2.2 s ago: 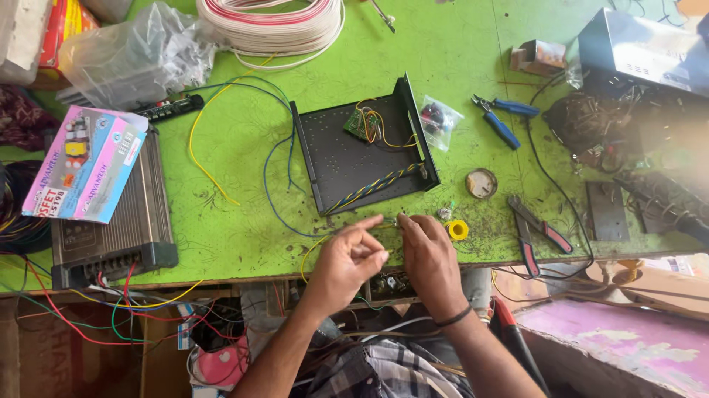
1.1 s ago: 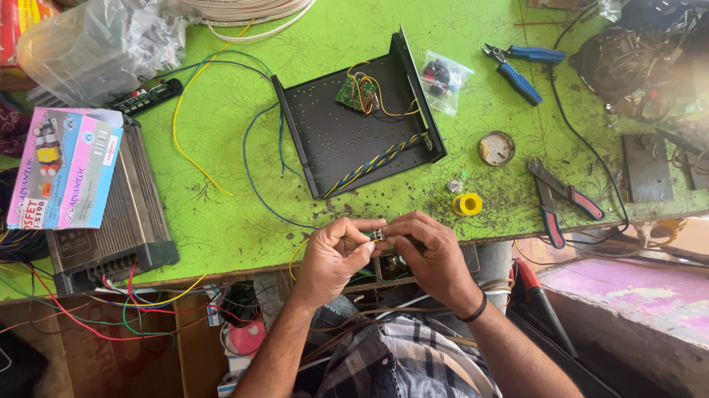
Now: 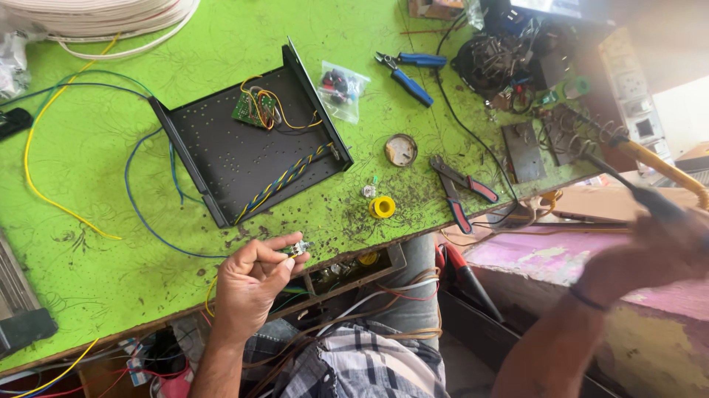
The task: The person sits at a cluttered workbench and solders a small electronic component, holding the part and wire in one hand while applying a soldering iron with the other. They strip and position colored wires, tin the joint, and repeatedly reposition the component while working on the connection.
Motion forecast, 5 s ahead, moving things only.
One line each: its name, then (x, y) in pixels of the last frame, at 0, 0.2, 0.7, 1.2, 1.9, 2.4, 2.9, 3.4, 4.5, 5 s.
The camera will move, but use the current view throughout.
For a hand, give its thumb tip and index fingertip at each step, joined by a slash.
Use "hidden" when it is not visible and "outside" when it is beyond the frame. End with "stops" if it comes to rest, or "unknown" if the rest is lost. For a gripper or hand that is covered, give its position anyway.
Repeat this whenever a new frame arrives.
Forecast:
blue-handled soldering iron: (654, 201) (633, 240) (493, 225) (482, 224) (406, 289) (351, 294) (348, 293) (350, 293) (343, 291) (343, 294)
right hand: (681, 229)/(668, 203) (673, 270)/(644, 247) (508, 221)/(511, 222) (503, 219)/(508, 218) (453, 291)/(471, 270) (404, 287)/(419, 272) (400, 285)/(414, 270) stops

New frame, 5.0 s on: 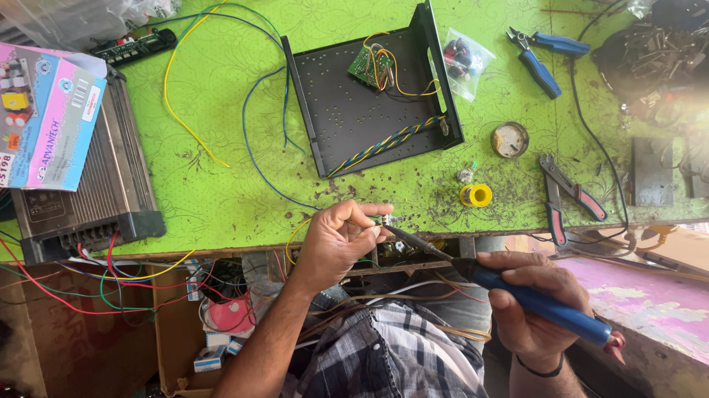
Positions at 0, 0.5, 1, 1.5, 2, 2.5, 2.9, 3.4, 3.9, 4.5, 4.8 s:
blue-handled soldering iron: (502, 284) (517, 285) (516, 285) (625, 258) (609, 248) (608, 246) (608, 248) (531, 295) (505, 283) (521, 281) (518, 283)
blue wire: (245, 144) (245, 142) (246, 141) (255, 140) (259, 138) (258, 142) (257, 142) (252, 142) (241, 145) stops
right hand: (496, 287)/(513, 274) (519, 293)/(537, 278) (532, 298)/(553, 279) (662, 257)/(652, 255) (634, 244)/(630, 246) (632, 243)/(629, 244) (633, 247)/(630, 247) (547, 308)/(565, 289) (506, 289)/(524, 275) (535, 296)/(556, 274) (529, 295)/(547, 276)

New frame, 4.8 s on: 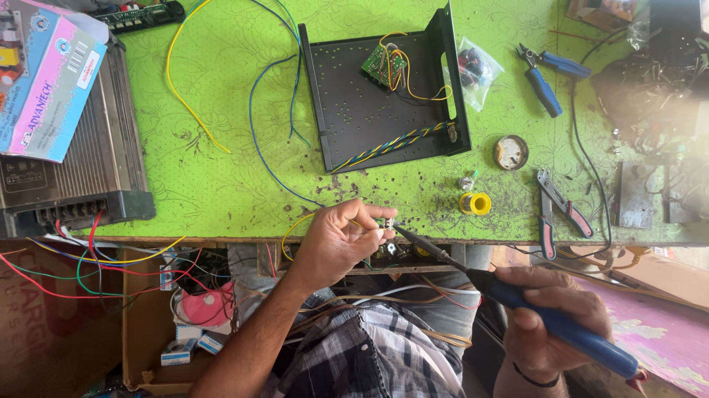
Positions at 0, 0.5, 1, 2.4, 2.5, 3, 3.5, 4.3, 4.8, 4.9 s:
small metal potentiometer: (388, 223) (395, 237) (407, 260) (418, 263) (412, 264) (435, 245) (426, 239) (436, 209) (417, 199) (418, 193)
blue-handled soldering iron: (512, 296) (495, 222) (472, 220) (467, 220) (460, 221) (490, 211) (482, 202) (492, 190) (467, 174) (466, 168)
blue wire: (253, 135) (261, 142) (275, 150) (279, 168) (279, 168) (279, 168) (281, 158) (266, 191) (278, 283) (278, 283)
short yellow wire: (284, 240) hidden hidden (378, 270) (386, 269) (352, 241) (345, 270) (315, 238) (311, 258) (313, 257)
left hand: (381, 234)/(372, 237) (381, 234)/(372, 235) (392, 249)/(390, 248) (396, 279)/(389, 271) (388, 279)/(381, 273) (343, 248)/(330, 238) (345, 209)/(330, 208) (149, 92)/(138, 99) (229, 203)/(251, 182) (221, 209)/(249, 201)
right hand: (524, 309)/(539, 292) (436, 268)/(452, 251) (415, 270)/(421, 252) (413, 271)/(428, 253) (411, 272)/(425, 255) (432, 254)/(447, 238) (424, 244)/(435, 230) (431, 225)/(436, 207) (415, 212)/(419, 191) (415, 208)/(419, 189)

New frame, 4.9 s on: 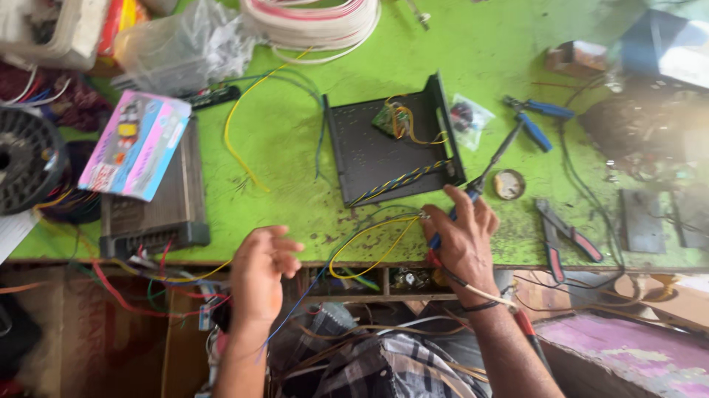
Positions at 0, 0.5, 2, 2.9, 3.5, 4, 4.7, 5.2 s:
blue-handled soldering iron: (470, 195) (469, 193) hidden outside hidden hidden hidden hidden
round flux tin: (507, 184) (507, 184) (507, 184) (510, 187) (426, 264) (421, 266) (468, 259) (365, 332)
blue wire: (307, 292) (318, 287) (355, 234) (355, 234) (355, 234) (355, 234) (316, 257) (320, 246)
short yellow wire: (336, 273) (350, 282) (411, 242) (409, 250) (410, 236) (404, 239) (395, 252) (395, 252)
left hand: (262, 229)/(283, 223) (291, 321)/(288, 316) (403, 259)/(397, 260) (398, 266)/(397, 258) (400, 269)/(399, 265) (395, 271)/(393, 267) (374, 319)/(371, 301) (336, 266)/(336, 256)
right hand: (424, 229)/(425, 211) (424, 224)/(423, 208) outside (506, 213)/(526, 169) (414, 284)/(439, 247) (411, 284)/(431, 251) (454, 280)/(479, 239) (372, 343)/(354, 328)

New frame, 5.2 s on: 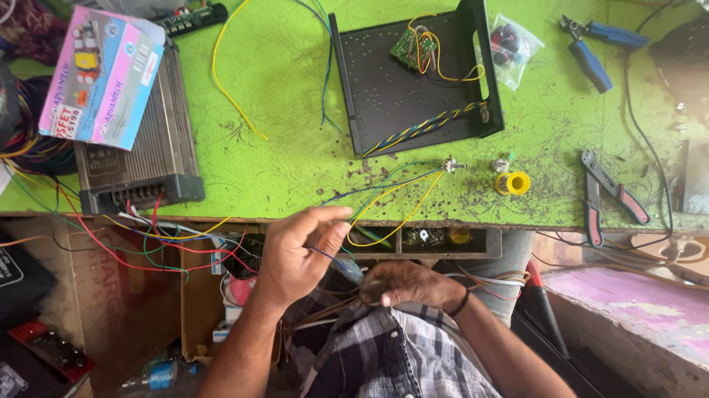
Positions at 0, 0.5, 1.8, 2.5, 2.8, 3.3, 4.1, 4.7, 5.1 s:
small metal potentiometer: (451, 165) (451, 165) (451, 165) (451, 165) (451, 165) (451, 165) (429, 185) (399, 201) (399, 200)
round flux tin: (376, 291) (423, 295) (427, 247) (423, 244) (424, 243) (579, 165) (570, 146) stops
blue wire: (327, 202) (331, 211) (353, 201) (351, 200) (352, 201) (376, 185) (324, 174) (315, 201) (310, 207)
short yellow wire: (371, 243) (371, 243) (371, 243) (371, 243) (371, 243) (371, 243) (314, 228) (393, 236) (395, 252)
left hand: (345, 226)/(345, 214) (395, 274)/(397, 254) (392, 246)/(380, 253) (395, 243)/(383, 247) (394, 243)/(381, 248) (341, 220)/(347, 219) (413, 203)/(411, 200) (390, 199)/(394, 199) (387, 203)/(394, 202)
right hand: (383, 303)/(364, 286) (463, 321)/(399, 272) (409, 267)/(441, 226) (405, 267)/(436, 226) (407, 268)/(439, 224) (556, 175)/(609, 152) (431, 199)/(434, 178) (407, 212)/(414, 195) (408, 218)/(408, 191)

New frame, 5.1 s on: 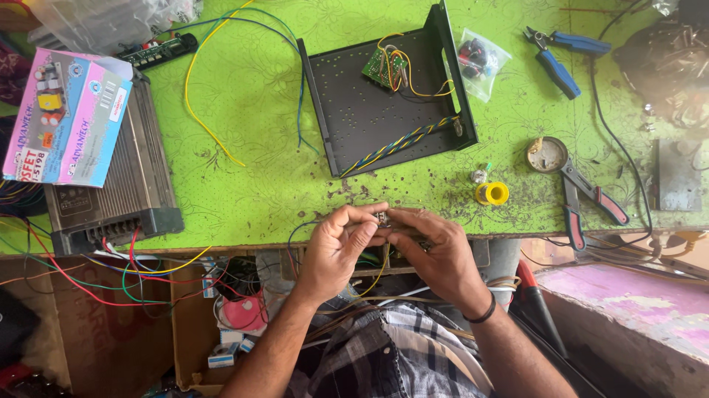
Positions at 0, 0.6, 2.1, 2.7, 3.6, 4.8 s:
small metal potentiometer: (382, 219) (384, 227) (389, 232) (390, 212) (382, 216) (395, 212)
blue-handled soldering iron: hidden hidden hidden outside outside (649, 259)
blue wire: (291, 234) (292, 236) (297, 238) (293, 220) (285, 222) (295, 220)
short yellow wire: (380, 274) (373, 270) (376, 264) (382, 285) (372, 286) (383, 281)
left hand: (369, 225)/(376, 223) (369, 227)/(377, 226) (376, 238)/(374, 239) (376, 221)/(374, 221) (366, 221)/(364, 220) (378, 220)/(375, 221)
right hand: (391, 239)/(389, 211) (393, 244)/(407, 206) (518, 261)/(519, 254) (493, 224)/(526, 189) (502, 215)/(508, 194) (670, 269)/(667, 265)

